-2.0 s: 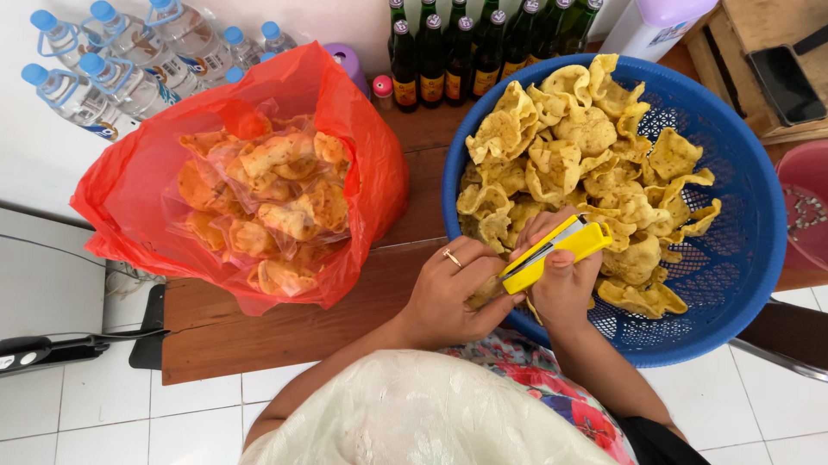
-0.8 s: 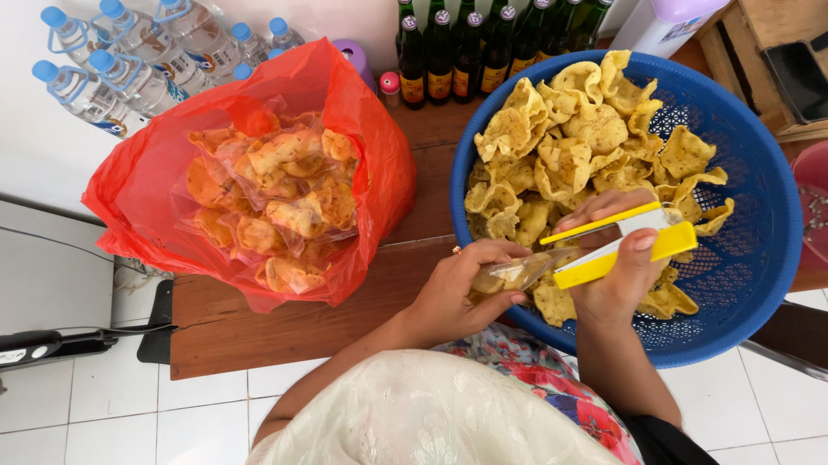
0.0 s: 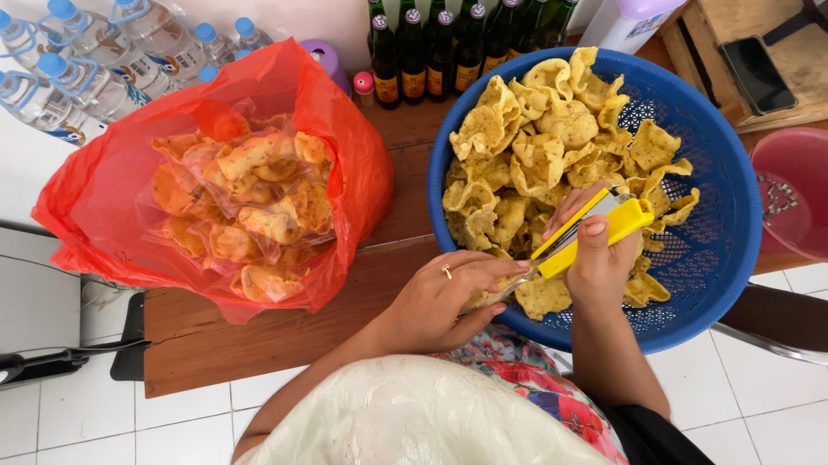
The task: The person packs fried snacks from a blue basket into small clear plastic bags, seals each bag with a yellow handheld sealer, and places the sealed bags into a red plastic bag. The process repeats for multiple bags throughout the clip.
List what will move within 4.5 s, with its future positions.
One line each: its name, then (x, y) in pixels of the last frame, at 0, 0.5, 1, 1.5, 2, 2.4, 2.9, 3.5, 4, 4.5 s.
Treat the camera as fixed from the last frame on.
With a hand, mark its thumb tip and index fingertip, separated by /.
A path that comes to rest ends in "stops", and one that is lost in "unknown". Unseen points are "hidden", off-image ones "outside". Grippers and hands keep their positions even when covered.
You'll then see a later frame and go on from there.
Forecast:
yellow handheld stapler (sealer): (593, 232) (575, 236) (535, 283) (552, 280) (512, 262) (491, 251) (493, 280) (494, 262) (493, 279) (489, 275)
small clear bag filled with fried snack: (498, 291) (482, 291) (476, 293) (465, 305) (404, 237) stops
left hand: (504, 307)/(489, 286) (502, 330)/(496, 273) (494, 311)/(498, 269) (470, 332)/(488, 261) (477, 278)/(482, 247) (459, 253)/(466, 243) (442, 251)/(456, 202) (495, 282)/(504, 227) (499, 304)/(503, 254) (507, 296)/(499, 245)
right hand: (595, 223)/(569, 214) (562, 225)/(554, 222) (486, 313)/(514, 259) (534, 290)/(538, 251) (503, 285)/(499, 243) (472, 284)/(486, 225) (502, 298)/(473, 267) (490, 284)/(519, 239) (493, 306)/(517, 256) (502, 286)/(516, 247)

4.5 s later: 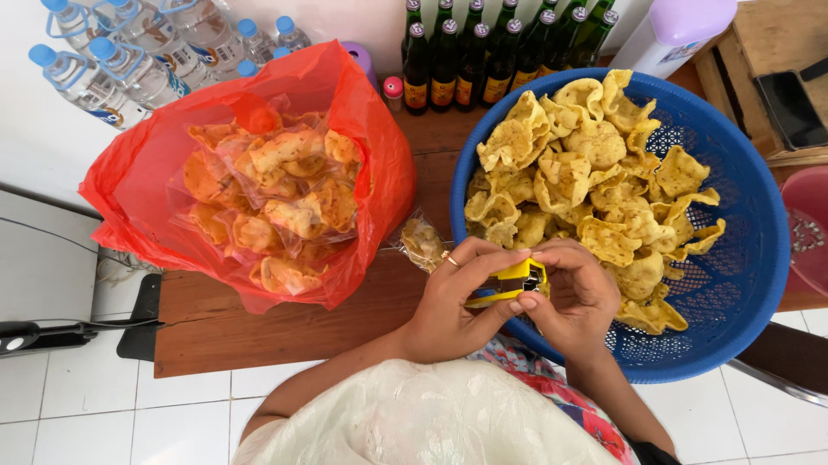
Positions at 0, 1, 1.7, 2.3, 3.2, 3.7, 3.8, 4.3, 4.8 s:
yellow handheld stapler (sealer): (510, 283) (517, 276) (515, 285) (527, 325) (537, 367) (537, 371) (536, 373) (531, 386) (538, 384)
left hand: (527, 305)/(524, 253) (525, 309)/(515, 261) (513, 311)/(505, 277) (521, 339)/(529, 300) (524, 354)/(542, 329) (521, 358)/(537, 333) (522, 361)/(537, 338) (520, 373)/(541, 347) (526, 372)/(547, 345)
right hand: (522, 295)/(538, 257) (533, 280)/(541, 245) (515, 307)/(541, 261) (562, 366)/(546, 311) (544, 410)/(544, 342) (536, 417)/(537, 347) (538, 421)/(535, 350) (537, 440)/(534, 357) (543, 441)/(544, 362)

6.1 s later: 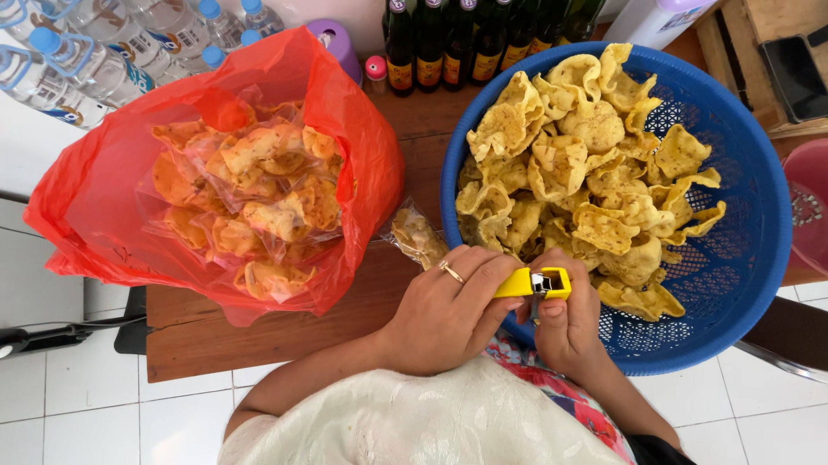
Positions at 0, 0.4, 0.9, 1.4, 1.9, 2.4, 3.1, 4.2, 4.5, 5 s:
yellow handheld stapler (sealer): (533, 283) (532, 291) (537, 301) (539, 308) (532, 329) (529, 328) (511, 304) (506, 293) (520, 313) (490, 287)
left hand: (511, 299)/(514, 262) (513, 308)/(513, 269) (516, 316)/(517, 273) (520, 322)/(528, 282) (514, 360)/(543, 312) (523, 363)/(531, 304) (509, 329)/(513, 287) (517, 304)/(517, 267) (514, 340)/(503, 272) (481, 294)/(471, 269)
right hand: (553, 307)/(535, 270) (539, 307)/(542, 275) (534, 320)/(546, 284) (538, 341)/(542, 287) (499, 316)/(514, 310) (504, 330)/(509, 279) (519, 324)/(511, 268) (519, 302)/(504, 265) (513, 335)/(539, 285) (505, 284)/(501, 260)

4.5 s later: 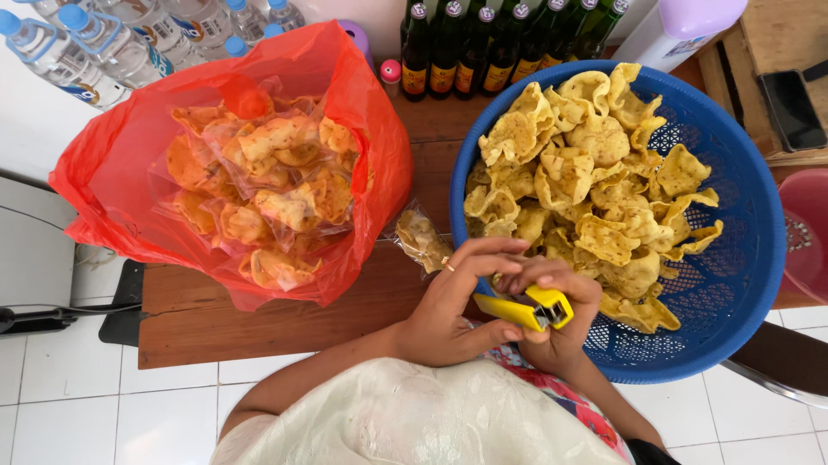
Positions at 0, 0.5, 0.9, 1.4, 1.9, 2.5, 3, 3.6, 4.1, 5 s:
yellow handheld stapler (sealer): (528, 309) (498, 284) (527, 266) (549, 276) (541, 250) (536, 239) (508, 244) (508, 247) (557, 255) (468, 297)
small clear bag filled with fried snack: (422, 239) (422, 239) (422, 239) (422, 239) (443, 278) (469, 287) (462, 283) (458, 294) (433, 312) (223, 192)
left hand: (520, 335)/(515, 268) (489, 291)/(481, 265) (418, 297)/(403, 283) (414, 211)/(391, 202) (427, 286)/(420, 291) (453, 293)/(436, 299) (489, 304)/(473, 266) (481, 297)/(474, 266) (450, 284)/(451, 265) (314, 207)/(296, 178)
right hand: (520, 331)/(547, 284) (515, 281)/(510, 259) (561, 239)/(530, 232) (603, 232)/(546, 248) (601, 216)/(545, 226) (564, 195)/(528, 208) (506, 220)/(496, 226) (505, 217)/(498, 223) (614, 232)/(564, 226) (462, 277)/(459, 277)

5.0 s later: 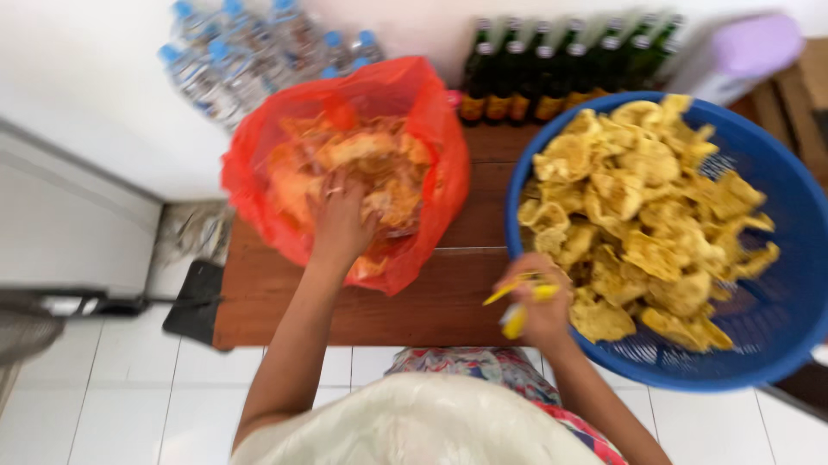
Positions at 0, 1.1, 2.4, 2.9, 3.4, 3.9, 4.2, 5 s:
small clear bag filled with fried snack: (308, 196) (307, 218) stops
empty small clear plastic bag: hidden hidden (748, 277) (748, 277) (792, 296) (821, 336) (717, 321) (672, 289)
left hand: (377, 216)/(364, 189) (519, 264)/(511, 222) (621, 262)/(633, 251) (617, 264)/(635, 256) (625, 263)/(640, 258) outside (762, 294)/(754, 260) (705, 260)/(698, 229)
right hand: (516, 280)/(512, 282) (734, 400)/(736, 397) (724, 318)/(724, 312) (728, 324)/(726, 306) (810, 318)/(805, 315) outside/(812, 317) (771, 290)/(787, 270) (716, 250)/(723, 237)

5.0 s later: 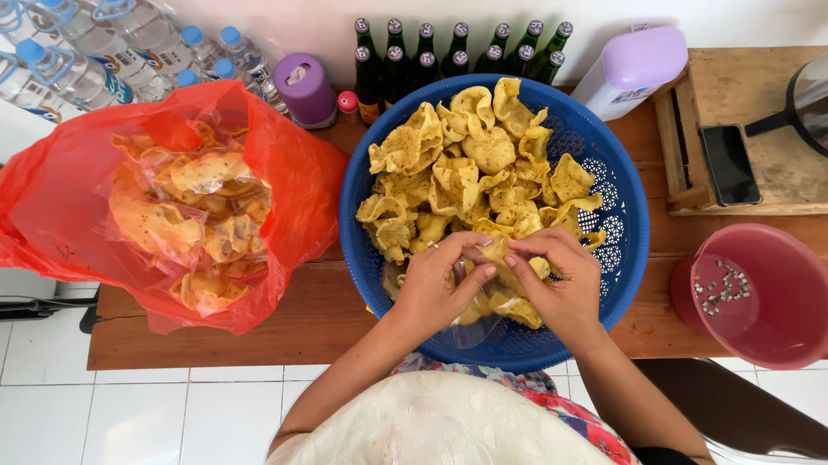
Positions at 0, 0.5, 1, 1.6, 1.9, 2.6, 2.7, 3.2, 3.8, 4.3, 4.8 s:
empty small clear plastic bag: (479, 294) (479, 290) (487, 236) (504, 241) (506, 239) (514, 242) (513, 242) (506, 237) (510, 259) (476, 265) (444, 291)
left hand: (494, 269)/(486, 239) (490, 258)/(482, 230) (496, 274)/(498, 263) (496, 280)/(502, 276) (496, 280)/(503, 279) (506, 282)/(505, 276) (506, 283)/(503, 277) (508, 281)/(504, 279) (486, 266)/(508, 243) (471, 259)/(479, 251) (437, 283)/(444, 275)
right hand: (510, 259)/(513, 246) (515, 263)/(520, 260) (512, 281)/(505, 276) (526, 286)/(516, 282) (523, 286)/(516, 281) (515, 291)/(516, 284) (515, 291)/(516, 284) (514, 287)/(512, 285) (550, 251)/(538, 249) (513, 298)/(498, 280) (485, 328)/(484, 301)

